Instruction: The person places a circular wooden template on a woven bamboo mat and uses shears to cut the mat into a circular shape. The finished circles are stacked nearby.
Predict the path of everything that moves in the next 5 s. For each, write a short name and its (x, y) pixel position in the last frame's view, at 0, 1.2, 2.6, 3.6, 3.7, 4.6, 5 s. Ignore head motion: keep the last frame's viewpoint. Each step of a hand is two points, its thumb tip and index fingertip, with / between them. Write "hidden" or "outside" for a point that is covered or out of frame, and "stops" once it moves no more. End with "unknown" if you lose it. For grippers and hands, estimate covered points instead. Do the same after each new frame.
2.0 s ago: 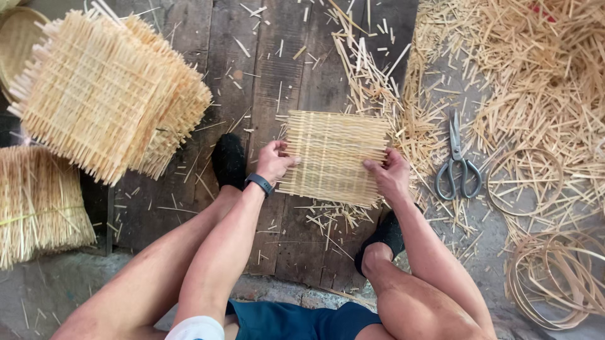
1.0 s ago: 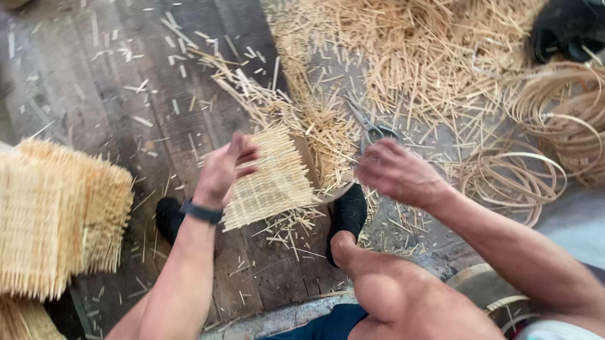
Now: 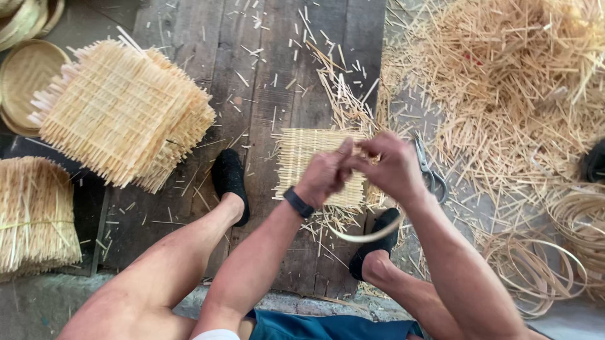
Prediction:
woven bamboo mat: (312, 165) (312, 165) (331, 159) (326, 164) (332, 149) (337, 169) (334, 169)
thin bamboo hoop: (364, 198) (323, 167) (321, 158) (326, 151) (334, 140) (347, 156) (343, 156)
round wooden template: hidden hidden hidden hidden (323, 178) (336, 173) (333, 173)
metal shears: (425, 170) (425, 170) (425, 170) (425, 170) (425, 170) (404, 189) (373, 173)
left hand: (336, 137)/(348, 160) (291, 166)/(289, 162) (323, 139)/(324, 131) (336, 144)/(329, 131) (331, 144)/(325, 126) (341, 194)/(350, 152) (351, 187)/(339, 150)
right hand: (356, 156)/(362, 143) (353, 171)/(357, 167) (302, 205)/(310, 160) (381, 110)/(376, 111) (417, 125)/(418, 127) (399, 199)/(414, 203) (380, 181)/(397, 179)

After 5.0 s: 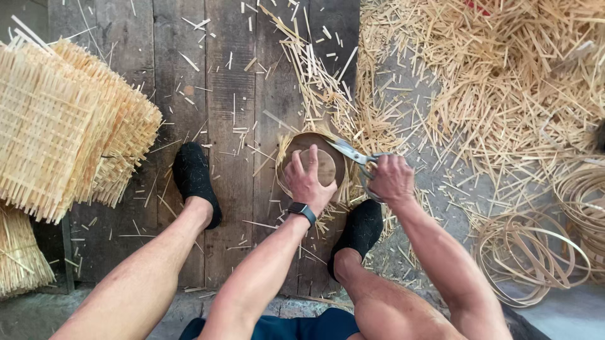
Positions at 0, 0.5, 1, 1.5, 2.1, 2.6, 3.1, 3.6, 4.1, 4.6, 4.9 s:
thin bamboo hoop: (312, 165) (313, 167) hidden hidden hidden (318, 167) (320, 169) (321, 169) (322, 167) (323, 190) (319, 192)
round wooden template: (313, 166) (314, 168) (313, 166) (316, 168) (313, 166) (319, 167) (320, 169) (321, 169) (322, 169) (323, 193) (319, 195)
metal shears: (361, 159) (372, 159) (368, 159) (362, 156) (372, 159) (364, 157) (368, 159) (377, 157) (408, 141) (421, 157) (421, 157)
left hand: (333, 182)/(315, 143) (316, 196)/(330, 155) (332, 184)/(322, 144) (318, 196)/(334, 159) (333, 186)/(320, 147) (335, 187)/(325, 144) (337, 189)/(333, 144) (333, 197)/(341, 153) (337, 195)/(335, 155) (329, 151)/(321, 153) (322, 154)/(315, 154)
right hand: (369, 169)/(388, 165) (379, 168)/(394, 162) (373, 171)/(392, 159) (374, 167)/(389, 159) (382, 168)/(393, 160) (371, 174)/(392, 154) (383, 170)/(393, 158) (383, 169)/(399, 168) (403, 163)/(419, 163) (348, 177)/(353, 180) (346, 178)/(354, 180)

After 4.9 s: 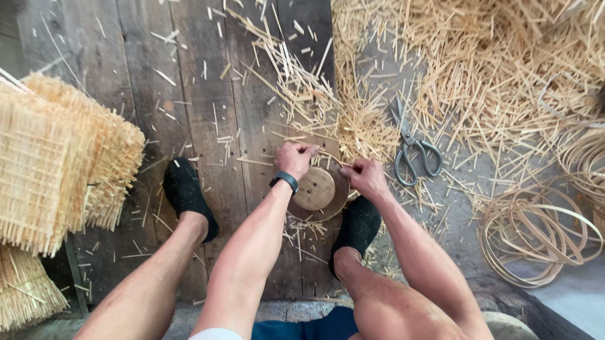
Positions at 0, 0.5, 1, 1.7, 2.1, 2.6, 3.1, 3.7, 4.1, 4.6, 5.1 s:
woven bamboo mat: hidden hidden hidden (302, 164) (267, 127) outside outside hidden hidden hidden hidden
thin bamboo hoop: (316, 186) (316, 186) (313, 152) (304, 164) (267, 127) outside outside hidden hidden hidden hidden
round wooden template: (316, 189) (316, 184) (313, 149) (320, 176) (381, 170) (316, 169) (303, 163) (302, 187) hidden hidden hidden
woven bamboo mat: (33, 170) (33, 170) (33, 170) (33, 170) (33, 170) (33, 170) (40, 155) (268, 133) (310, 151) (298, 137) (297, 129)
left hand: (317, 147)/(311, 147) (291, 173)/(285, 174) (305, 173)/(308, 175) (275, 146)/(287, 140) (247, 138)/(252, 139) (296, 145)/(295, 143) (101, 168)/(53, 158) (284, 172)/(286, 160) (273, 154)/(268, 147) (258, 145)/(256, 135) (222, 119)/(207, 110)
right hand: (343, 168)/(352, 169) (350, 178)/(352, 180) (338, 168)/(337, 172) (333, 184)/(345, 152) (408, 178)/(404, 158) (362, 154)/(342, 160) (339, 158)/(333, 165) (371, 140)/(346, 146) (344, 156)/(344, 146) (467, 166)/(488, 165) (523, 188)/(585, 199)

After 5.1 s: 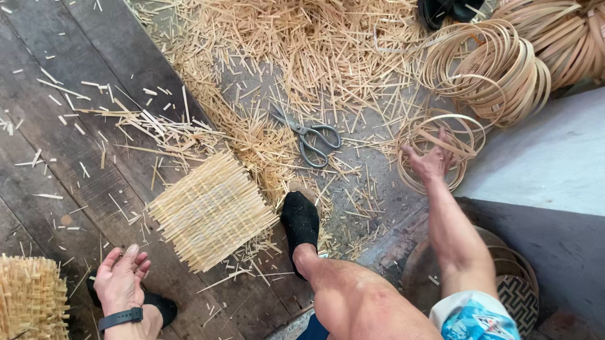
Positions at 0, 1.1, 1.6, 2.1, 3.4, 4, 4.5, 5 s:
thin bamboo hoop: (449, 138) (345, 153) (294, 187) (313, 196) (279, 199) (246, 243) (206, 241) (204, 247)
thin bamboo hoop: hidden (350, 148) (288, 200) (447, 192) (438, 196) hidden hidden hidden
left hand: (134, 248)/(119, 248) (212, 208)/(212, 189) (232, 181)/(249, 179) (255, 179)/(268, 181) (204, 184)/(226, 182) (165, 230)/(184, 250) (127, 256)/(146, 253) (132, 235)/(138, 255)
right hand: (402, 145)/(441, 126) (340, 188)/(339, 192) (347, 203)/(340, 216) (399, 173)/(380, 177) (342, 152)/(323, 167) (228, 170)/(269, 190) (232, 176)/(221, 200) (226, 187)/(249, 212)

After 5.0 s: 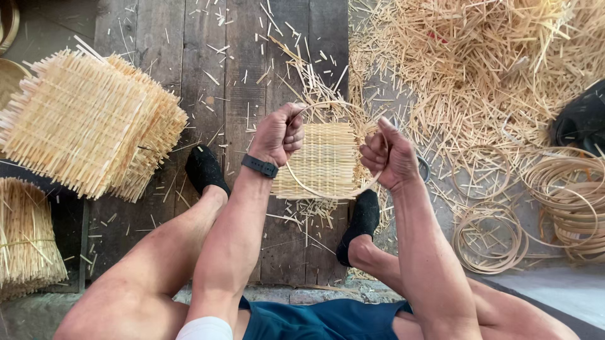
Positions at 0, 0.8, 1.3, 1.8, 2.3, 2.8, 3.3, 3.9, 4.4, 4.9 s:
woven bamboo mat: (317, 161) (317, 161) (317, 161) (317, 161) (317, 161) (314, 139) (315, 143) (319, 142) (306, 156) (322, 141)
thin bamboo hoop: (334, 149) (315, 139) (307, 160) (308, 162) (307, 162) (314, 156) (312, 160) (312, 162) (308, 164) (319, 147)
left hand: (297, 105)/(291, 120) (274, 122)/(276, 122) (275, 159)/(272, 153) (277, 161)/(272, 156) (276, 160)/(273, 157) (308, 124)/(311, 120) (307, 130)/(307, 128) (303, 130)/(307, 131) (305, 130)/(305, 134) (315, 166)/(314, 159)
right hand: (385, 120)/(383, 149) (355, 137)/(356, 135) (339, 157)/(343, 153) (338, 159)/(343, 155) (338, 160)/(343, 156) (287, 187)/(287, 148) (290, 194)/(291, 156) (293, 186)/(297, 166) (316, 134)/(313, 134) (441, 156)/(445, 163)

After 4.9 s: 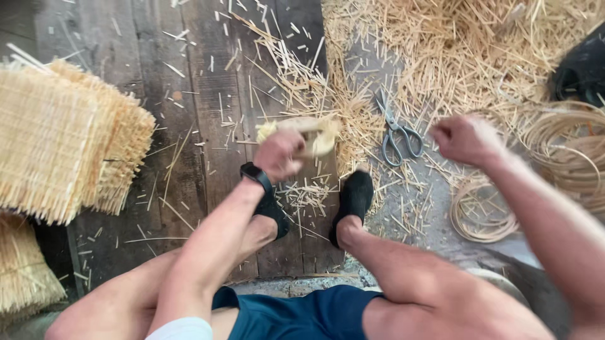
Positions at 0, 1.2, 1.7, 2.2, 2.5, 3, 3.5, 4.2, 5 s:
round wooden template: (304, 146) (285, 148) (300, 149) (303, 152) (307, 155) (306, 152) (305, 151) (302, 152) (300, 150)
metal shears: (393, 127) (326, 162) (343, 145) (351, 139) (345, 136) (351, 140) (359, 133) (339, 134) (341, 134)
woven bamboo mat: (301, 134) (284, 144) (303, 146) (303, 150) (305, 153) (302, 151) hidden hidden hidden
thin bamboo hoop: (301, 137) (285, 146) (300, 148) (303, 152) (307, 154) (306, 152) hidden hidden (300, 150)
left hand: (299, 158)/(297, 151) (310, 157)/(283, 127) (324, 161)/(296, 128) (316, 174)/(313, 135) (314, 180)/(323, 141) (316, 173)/(313, 130) (317, 176)/(320, 137) (316, 171)/(314, 131) (319, 171)/(314, 130)
right hand: (436, 135)/(441, 142) (318, 175)/(325, 189) (356, 161)/(367, 150) (368, 146)/(377, 146) (360, 144)/(371, 133) (367, 145)/(376, 140) (368, 144)/(383, 141) (349, 145)/(366, 131) (352, 149)/(368, 135)

